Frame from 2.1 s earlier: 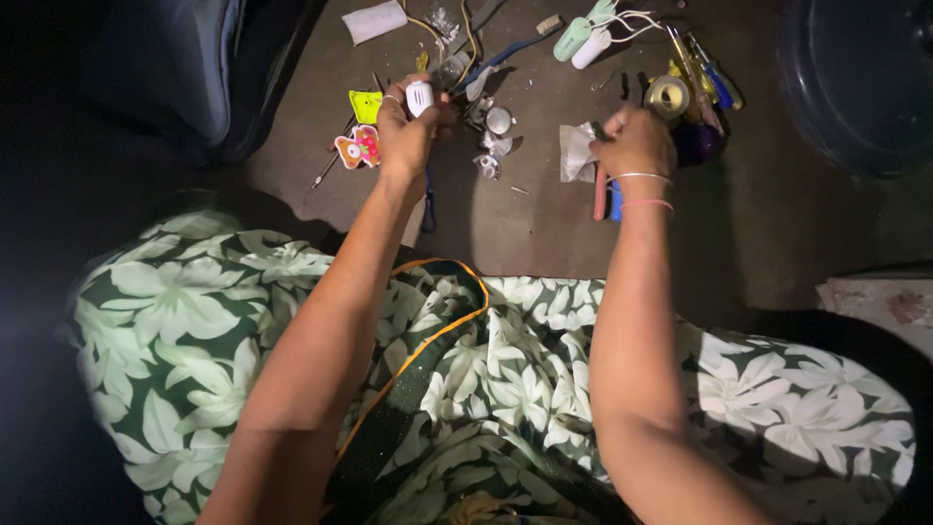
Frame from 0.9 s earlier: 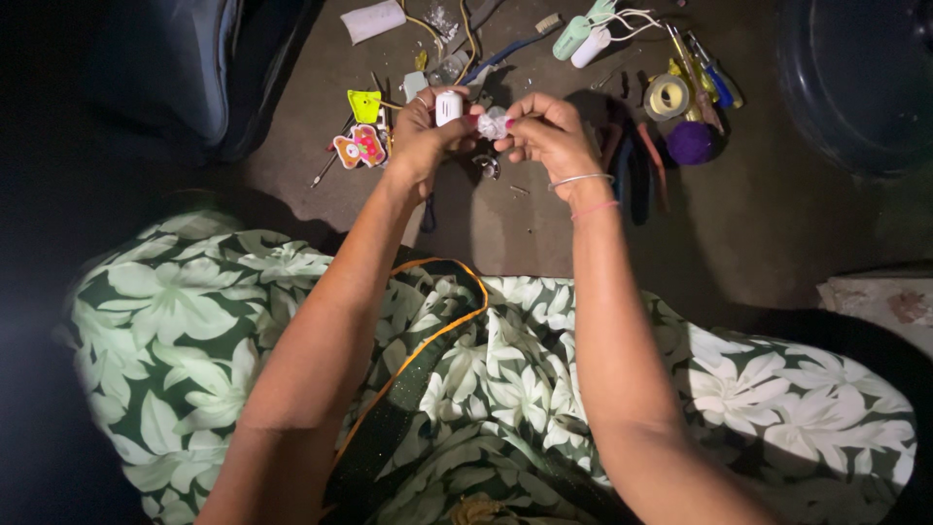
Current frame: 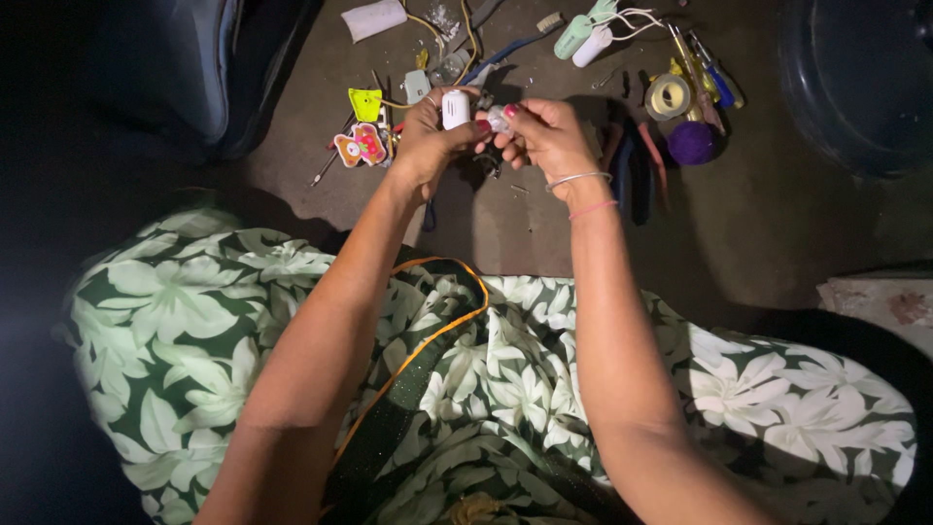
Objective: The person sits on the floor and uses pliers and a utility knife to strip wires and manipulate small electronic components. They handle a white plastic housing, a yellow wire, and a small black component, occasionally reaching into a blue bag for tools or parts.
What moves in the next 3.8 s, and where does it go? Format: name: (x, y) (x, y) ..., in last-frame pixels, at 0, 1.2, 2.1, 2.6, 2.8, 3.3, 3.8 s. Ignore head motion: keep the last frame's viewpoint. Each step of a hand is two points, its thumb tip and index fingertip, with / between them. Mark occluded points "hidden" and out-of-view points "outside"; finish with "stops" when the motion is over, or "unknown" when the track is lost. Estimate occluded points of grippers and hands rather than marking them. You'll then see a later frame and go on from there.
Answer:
small crumpled clear plastic packet: (497, 120) (595, 127) (600, 129) stops
left hand: (482, 129)/(475, 95) (473, 129)/(463, 92) (457, 119)/(445, 79) (459, 122)/(445, 77) (460, 121)/(444, 77) (459, 127)/(444, 80) (463, 131)/(455, 84)
right hand: (511, 111)/(501, 122) (588, 129)/(594, 118) (524, 123)/(521, 103) (503, 142)/(496, 100) (505, 139)/(502, 96) (504, 141)/(505, 116) (504, 117)/(507, 108)

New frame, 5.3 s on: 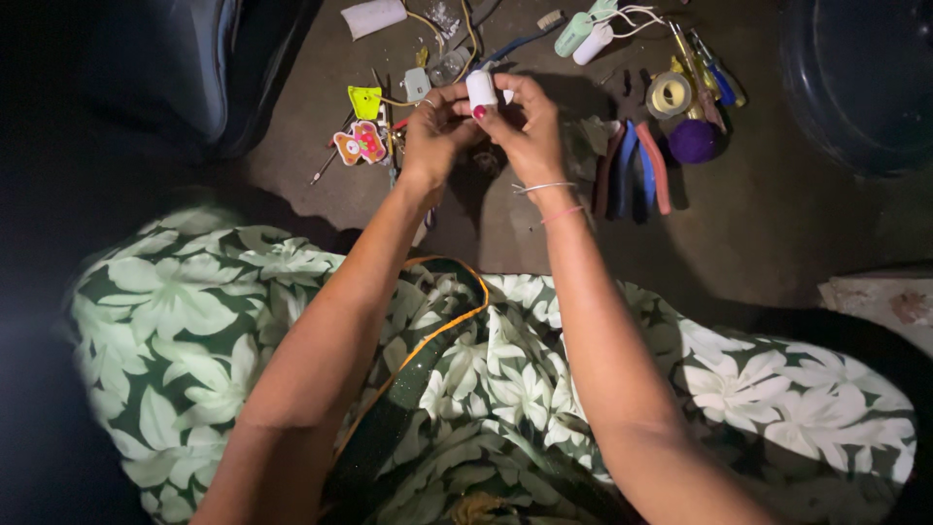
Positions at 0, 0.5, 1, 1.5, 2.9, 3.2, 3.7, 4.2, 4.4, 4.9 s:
white plastic housing: (481, 90) (517, 148) (514, 212) (513, 220) (509, 240) stops
round translucent cap: (506, 98) hidden hidden hidden (493, 210) (493, 210) (493, 210) hidden hidden hidden
left hand: (481, 124)/(471, 91) (479, 159)/(488, 124) (452, 170)/(446, 143) (439, 183)/(451, 138) (459, 183)/(451, 154) (462, 183)/(462, 161) (477, 187)/(481, 169) stops
right hand: (479, 113)/(491, 84) (506, 167)/(517, 144) (517, 214)/(511, 189) (513, 222)/(509, 200) (527, 174)/(529, 150) (527, 172)/(529, 147) (530, 167)/(531, 149) (495, 194)/(494, 163) (491, 195)/(488, 164) (488, 191)/(486, 161)

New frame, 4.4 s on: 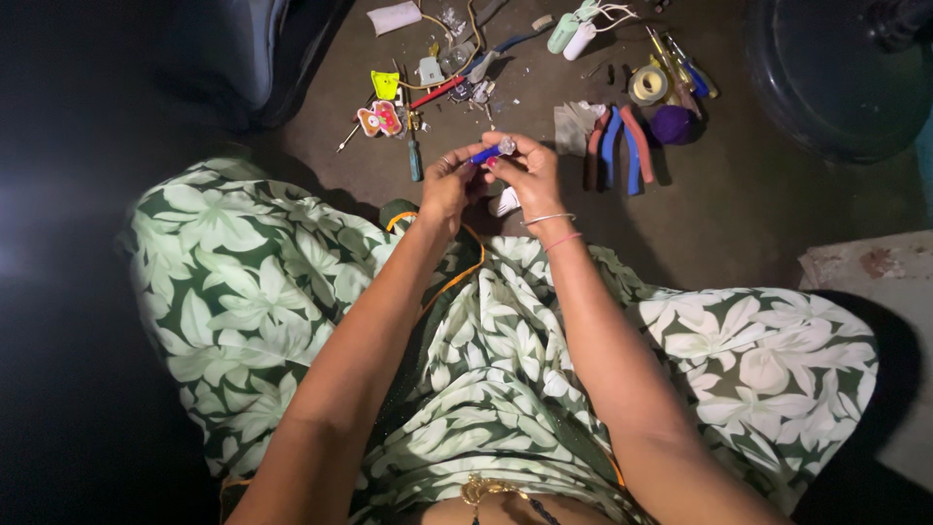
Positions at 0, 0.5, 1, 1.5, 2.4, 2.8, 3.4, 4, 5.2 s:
blue mini torch with strap: (490, 152) (496, 150) (511, 144) (534, 135) (527, 131) (498, 143) (458, 163) (420, 181) (420, 181)
green-handled screwdriver: (414, 147) (414, 147) (414, 147) (414, 147) (414, 147) hidden hidden (457, 143) (470, 135)
left hand: (473, 159)/(483, 149) (476, 161)/(486, 152) (487, 170)/(496, 157) (488, 177)/(493, 155) (475, 180)/(418, 148) (439, 155)/(419, 128) (431, 142)/(427, 116) (442, 152)/(415, 125) (473, 155)/(472, 148)
right hand: (492, 163)/(490, 137) (490, 162)/(488, 135) (502, 154)/(506, 126) (523, 144)/(529, 123) (522, 142)/(532, 122) (497, 158)/(509, 132) (468, 175)/(455, 145) (478, 162)/(469, 151) (482, 173)/(479, 159)

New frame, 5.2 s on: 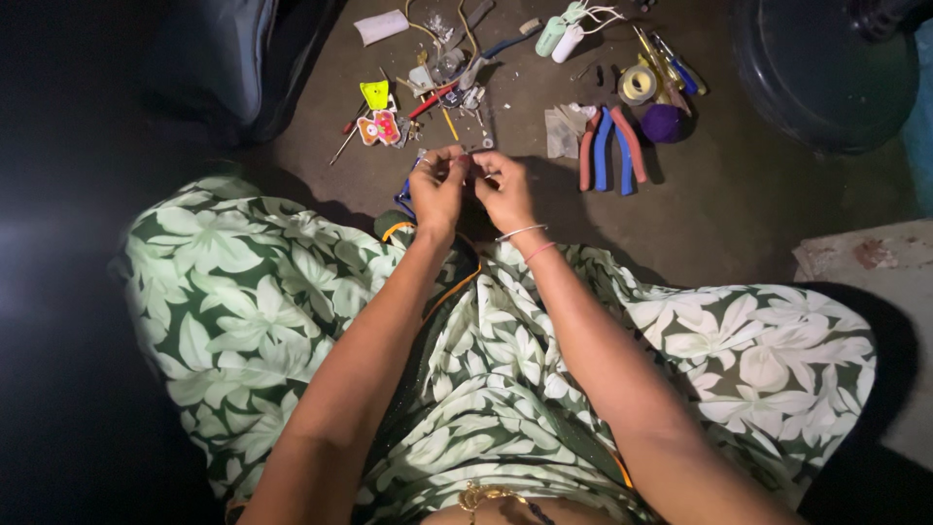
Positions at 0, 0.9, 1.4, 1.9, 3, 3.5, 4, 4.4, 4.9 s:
green-handled screwdriver: (456, 140) (511, 125) (605, 82) (697, 85) hidden (684, 93) stops
thin metal needle file: (343, 147) (343, 147) (343, 147) (343, 147) (343, 147) (343, 147) (343, 147) (343, 147) (364, 133)
left hand: (462, 159)/(460, 153) (460, 162)/(459, 153) (514, 129)/(513, 114) (560, 116)/(562, 101) (518, 108)/(518, 94) (424, 96)/(410, 76) (420, 118)/(387, 74) (407, 133)/(391, 92) (354, 95)/(351, 70)
right hand: (471, 177)/(468, 163) (512, 159)/(518, 139) (593, 124)/(598, 109) (696, 101)/(709, 91) (658, 55)/(663, 39) (499, 96)/(503, 74) (458, 149)/(457, 118) (465, 150)/(464, 122) (468, 149)/(467, 121)

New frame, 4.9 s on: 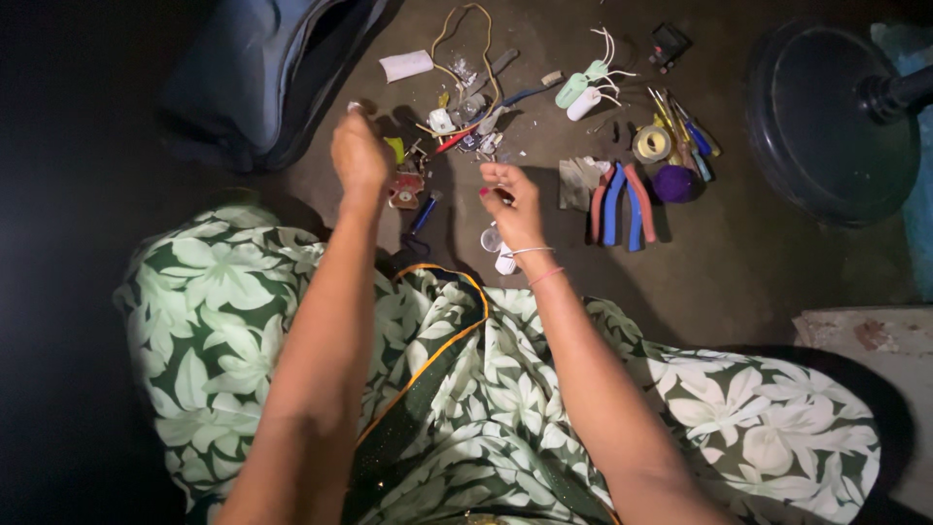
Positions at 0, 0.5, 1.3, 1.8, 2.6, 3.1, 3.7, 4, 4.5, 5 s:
thin metal needle file: (382, 169) (401, 156) hidden hidden hidden hidden hidden hidden hidden hidden
neon yellow plastic piece: (395, 149) (395, 149) (378, 135) stops
left hand: (371, 131)/(370, 106) (381, 167)/(366, 153) (407, 176)/(386, 158) (393, 138)/(387, 141) (468, 175)/(474, 145) (471, 167)/(472, 153) (464, 151)/(465, 143) stops

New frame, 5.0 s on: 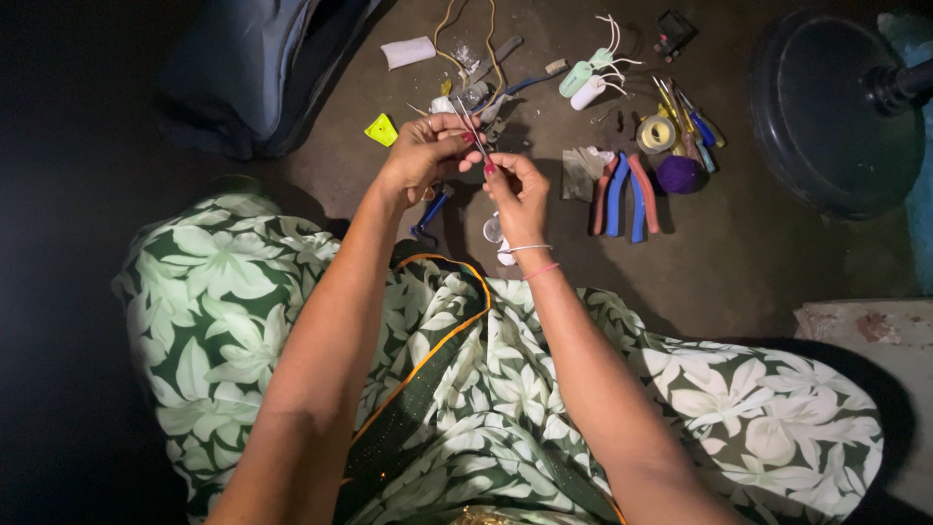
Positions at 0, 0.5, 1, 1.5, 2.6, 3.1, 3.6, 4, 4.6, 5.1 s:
flat silver metal tweezers: (474, 131) (483, 135) (486, 132) (486, 133) (469, 147) (468, 157) (481, 144) (483, 139) (483, 138) (469, 140)
thin metal needle file: hidden hidden (412, 147) (413, 142) (415, 137) (414, 135) (422, 122) (430, 109) (467, 144) (452, 123)
left hand: (469, 138)/(475, 126) (409, 135)/(403, 133) (387, 164)/(382, 153) (402, 173)/(386, 154) (398, 164)/(389, 156) (409, 166)/(391, 158) (400, 151)/(389, 114) (439, 143)/(437, 147) (464, 144)/(474, 145) (461, 144)/(465, 143)

